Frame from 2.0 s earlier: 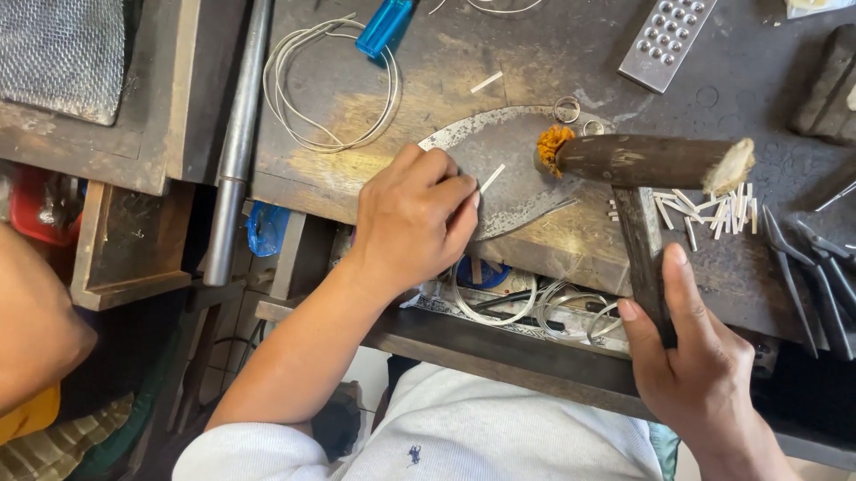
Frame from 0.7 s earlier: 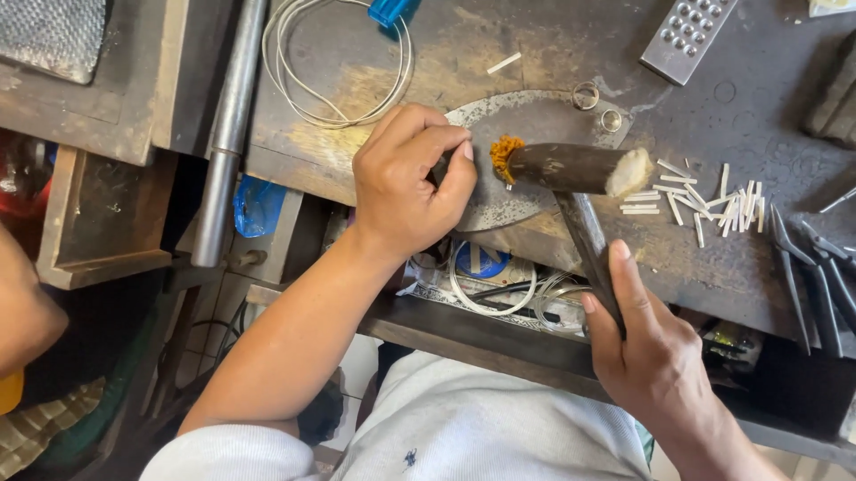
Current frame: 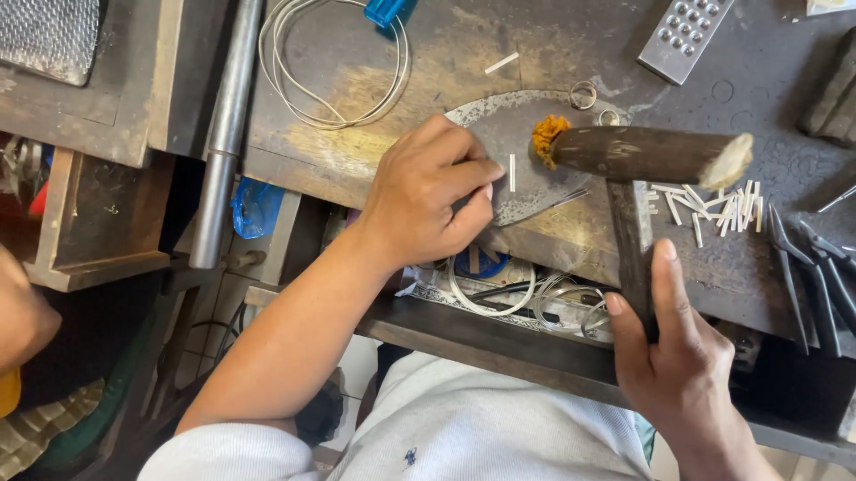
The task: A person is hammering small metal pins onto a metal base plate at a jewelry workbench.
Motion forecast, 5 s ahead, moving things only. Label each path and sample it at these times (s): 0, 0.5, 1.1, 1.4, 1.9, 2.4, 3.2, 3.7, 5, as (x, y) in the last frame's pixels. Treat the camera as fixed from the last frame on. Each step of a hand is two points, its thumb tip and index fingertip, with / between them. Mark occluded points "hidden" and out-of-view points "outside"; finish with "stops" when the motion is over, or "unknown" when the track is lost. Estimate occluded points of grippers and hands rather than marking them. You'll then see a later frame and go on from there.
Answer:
wooden hammer with orange cloth wrap: (629, 176) (580, 188) (565, 218) (708, 148) (761, 79) (733, 66) (731, 67) stops
small flat silver pin: (512, 172) (512, 172) (512, 172) (524, 175) (543, 127) (562, 79) (546, 93) stops
left hand: (489, 179)/(496, 177) (461, 154)/(476, 150) (463, 154)/(479, 151) (513, 211)/(513, 164) (566, 185)/(566, 176) (532, 114)/(544, 100) (536, 137)/(547, 85) (539, 141)/(549, 87) (539, 126)/(554, 92)
right hand: (620, 302)/(671, 253) (591, 304)/(630, 257) (585, 320)/(612, 277) (663, 284)/(737, 232) (700, 240)/(764, 151) (684, 234)/(734, 142) (679, 234)/(732, 140) (678, 234)/(730, 140) (680, 237)/(734, 147)

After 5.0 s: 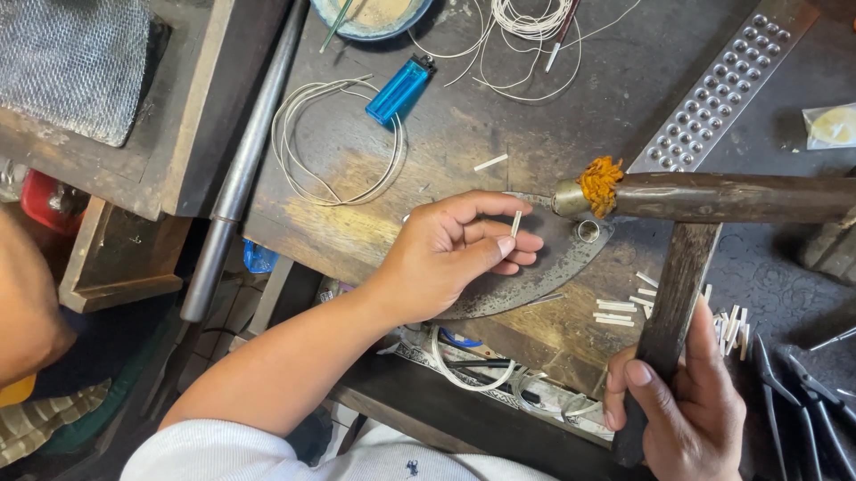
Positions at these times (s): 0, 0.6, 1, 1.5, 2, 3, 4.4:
wooden hammer with orange cloth wrap: (698, 220) (695, 220) (694, 224) (671, 284) (612, 296) (618, 312) (781, 304)
small flat silver pin: (515, 226) (516, 244) (517, 262) (512, 263) (504, 268) (487, 278) (492, 292)
left hand: (509, 244)/(530, 211) (518, 253)/(535, 241) (518, 261)/(527, 251) (517, 259)/(510, 263) (508, 263)/(499, 266) (468, 226)/(480, 240) (484, 340)/(497, 279)
right hand: (638, 375)/(700, 294) (636, 374)/(696, 289) (638, 379)/(698, 295) (649, 401)/(714, 355) (624, 417)/(664, 372) (604, 428)/(657, 392) (661, 410)/(749, 375)

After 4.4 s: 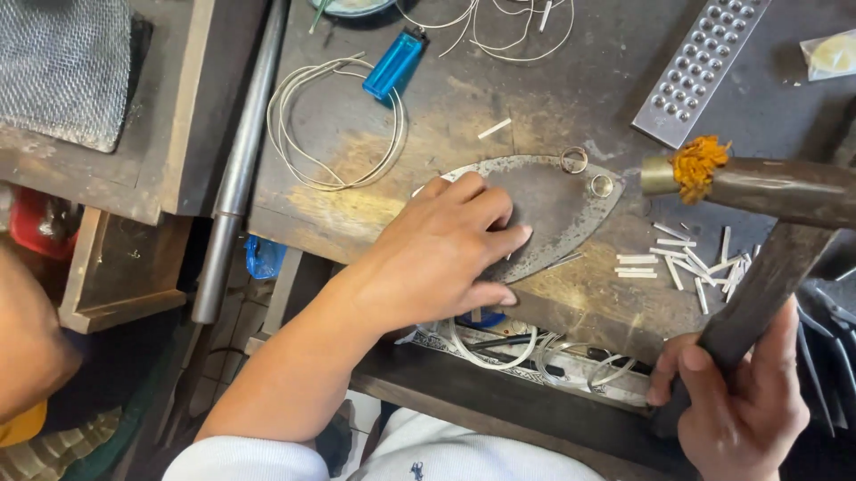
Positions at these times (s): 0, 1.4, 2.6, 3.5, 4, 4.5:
wooden hammer with orange cloth wrap: (807, 222) (787, 218) (818, 203) stops
small flat silver pin: (510, 254) (518, 124) (497, 130) stops
small flat silver pin: (634, 269) (634, 269) (502, 219) (500, 214) (498, 216) (493, 229)
small flat silver pin: (637, 275) (637, 275) (503, 227) hidden hidden hidden
left hand: (508, 303)/(514, 239) (550, 162)/(553, 147) (496, 227)/(491, 227) (491, 214)/(484, 228) (492, 213)/(482, 227) (653, 276)/(638, 295)
right hand: (696, 350)/(784, 297) (697, 347)/(789, 287) (707, 350)/(799, 290) (700, 348)/(794, 288) (700, 342)/(790, 278) (703, 343)/(801, 291)

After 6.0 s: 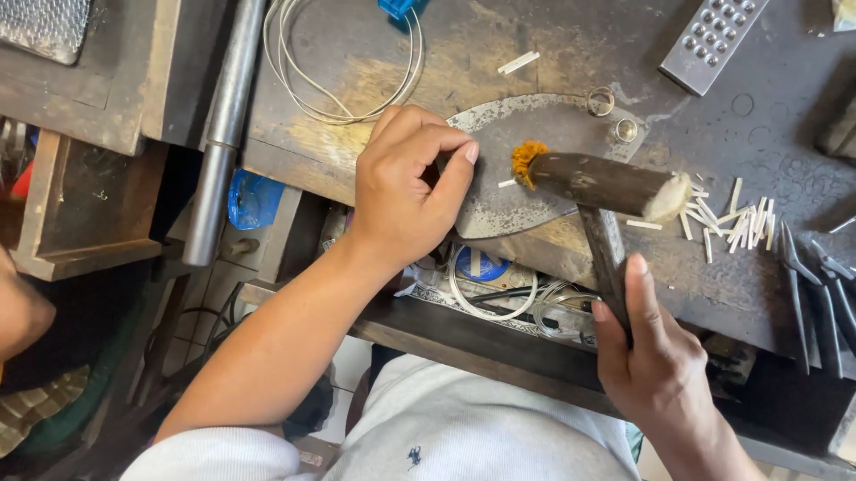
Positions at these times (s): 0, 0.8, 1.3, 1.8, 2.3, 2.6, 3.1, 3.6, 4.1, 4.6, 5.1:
wooden hammer with orange cloth wrap: (597, 203) (574, 204) (655, 205) (698, 190) (617, 205) (578, 187) (587, 203) (553, 208) (611, 209) (690, 189) (682, 189)
small flat silver pin: (510, 183) (517, 181) (522, 180) (523, 195) (504, 177) (504, 177) (504, 177) (504, 177) (504, 177) (527, 171) (519, 164)
left hand: (468, 145)/(473, 150) (471, 141)/(472, 149) (517, 214)/(511, 173) (515, 198)/(504, 202) (463, 149)/(476, 138) (462, 149)/(475, 135) (456, 146)/(470, 132) (457, 142)/(470, 131) (486, 170)/(490, 145) (507, 170)/(494, 184) (491, 162)/(486, 180)
right hand: (602, 313)/(641, 268) (591, 317)/(621, 267) (629, 322)/(696, 279) (658, 318)/(727, 273) (618, 320)/(667, 275) (598, 307)/(630, 254) (600, 314)/(642, 268) (582, 310)/(609, 261) (611, 318)/(662, 273) (652, 310)/(720, 269) (646, 315)/(709, 269)

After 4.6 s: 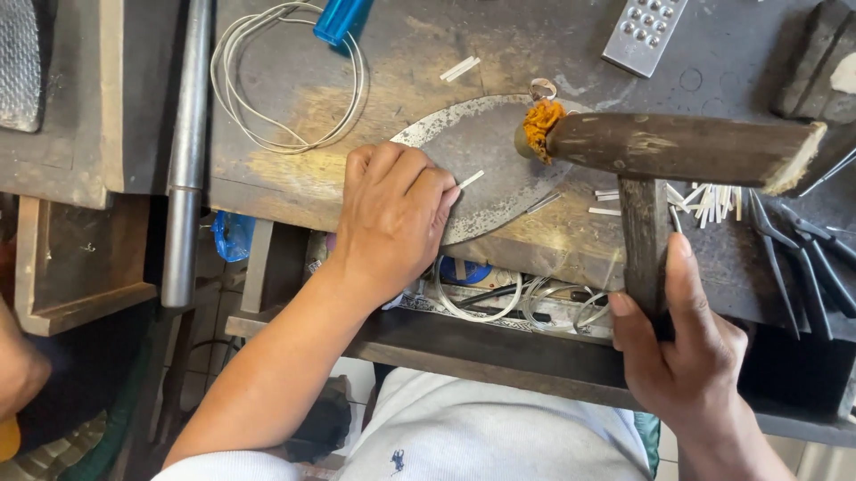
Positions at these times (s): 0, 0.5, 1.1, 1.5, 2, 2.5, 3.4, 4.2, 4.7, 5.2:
wooden hammer with orange cloth wrap: (642, 174) (635, 173) (624, 179) (620, 184) (575, 188) (537, 177) (551, 196) (543, 210) (577, 176) (552, 194)
small flat silver pin: (469, 180) (458, 175) (461, 198) (457, 181) (451, 193) (451, 193) (451, 193) (466, 185) (472, 181) (479, 184)
left hand: (453, 180)/(442, 196) (436, 175)/(432, 194) (459, 222)/(450, 226) (457, 198)/(450, 179) (437, 182)/(427, 191) (430, 177)/(424, 190) (420, 173)/(421, 190) (429, 178)/(426, 194) (471, 230)/(462, 208) (434, 183)/(430, 186)
right hand: (623, 298)/(681, 249) (619, 303)/(672, 251) (615, 312)/(666, 253) (617, 308)/(664, 257) (582, 306)/(623, 263) (562, 295)/(583, 243) (573, 309)/(602, 262) (568, 326)/(592, 279) (585, 303)/(623, 250) (573, 313)/(596, 259)

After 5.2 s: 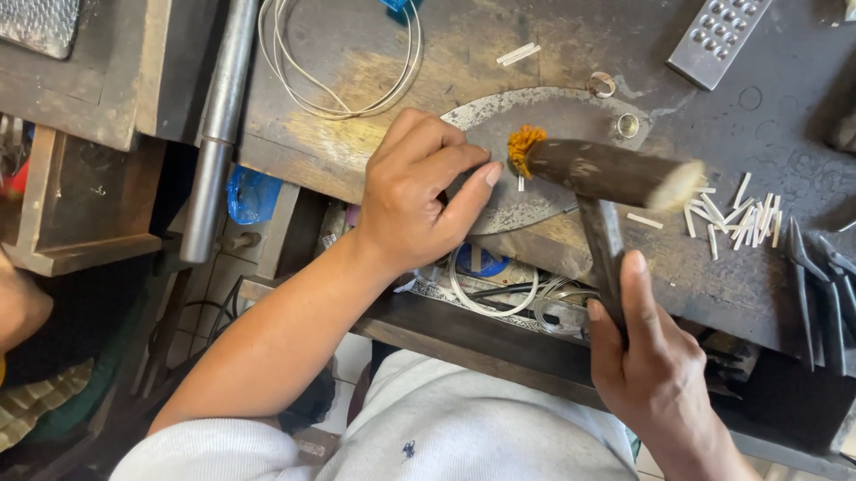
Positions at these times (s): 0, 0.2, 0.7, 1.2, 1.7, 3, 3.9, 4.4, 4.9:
wooden hammer with orange cloth wrap: (597, 192) (584, 188) (545, 223) (559, 252) (484, 366) (792, 237) (680, 214) (677, 157) (597, 185)
small flat silver pin: (520, 182) (520, 182) (520, 182) (520, 182) (520, 182) (567, 301) (564, 311) (536, 240) (508, 173)
left hand: (496, 163)/(488, 165) (496, 156)/(491, 163) (512, 155)/(505, 157) (518, 168)/(513, 157) (525, 166)/(520, 151) (564, 327)/(573, 319) (555, 315)/(554, 323) (509, 190)/(503, 205) (498, 173)/(481, 192)
right hand: (599, 314)/(634, 263) (594, 310)/(627, 260) (594, 331)/(619, 280) (597, 341)/(624, 295) (585, 365)/(600, 344) (649, 339)/(674, 340) (587, 311)/(614, 324) (650, 288)/(655, 288) (634, 303)/(656, 262)

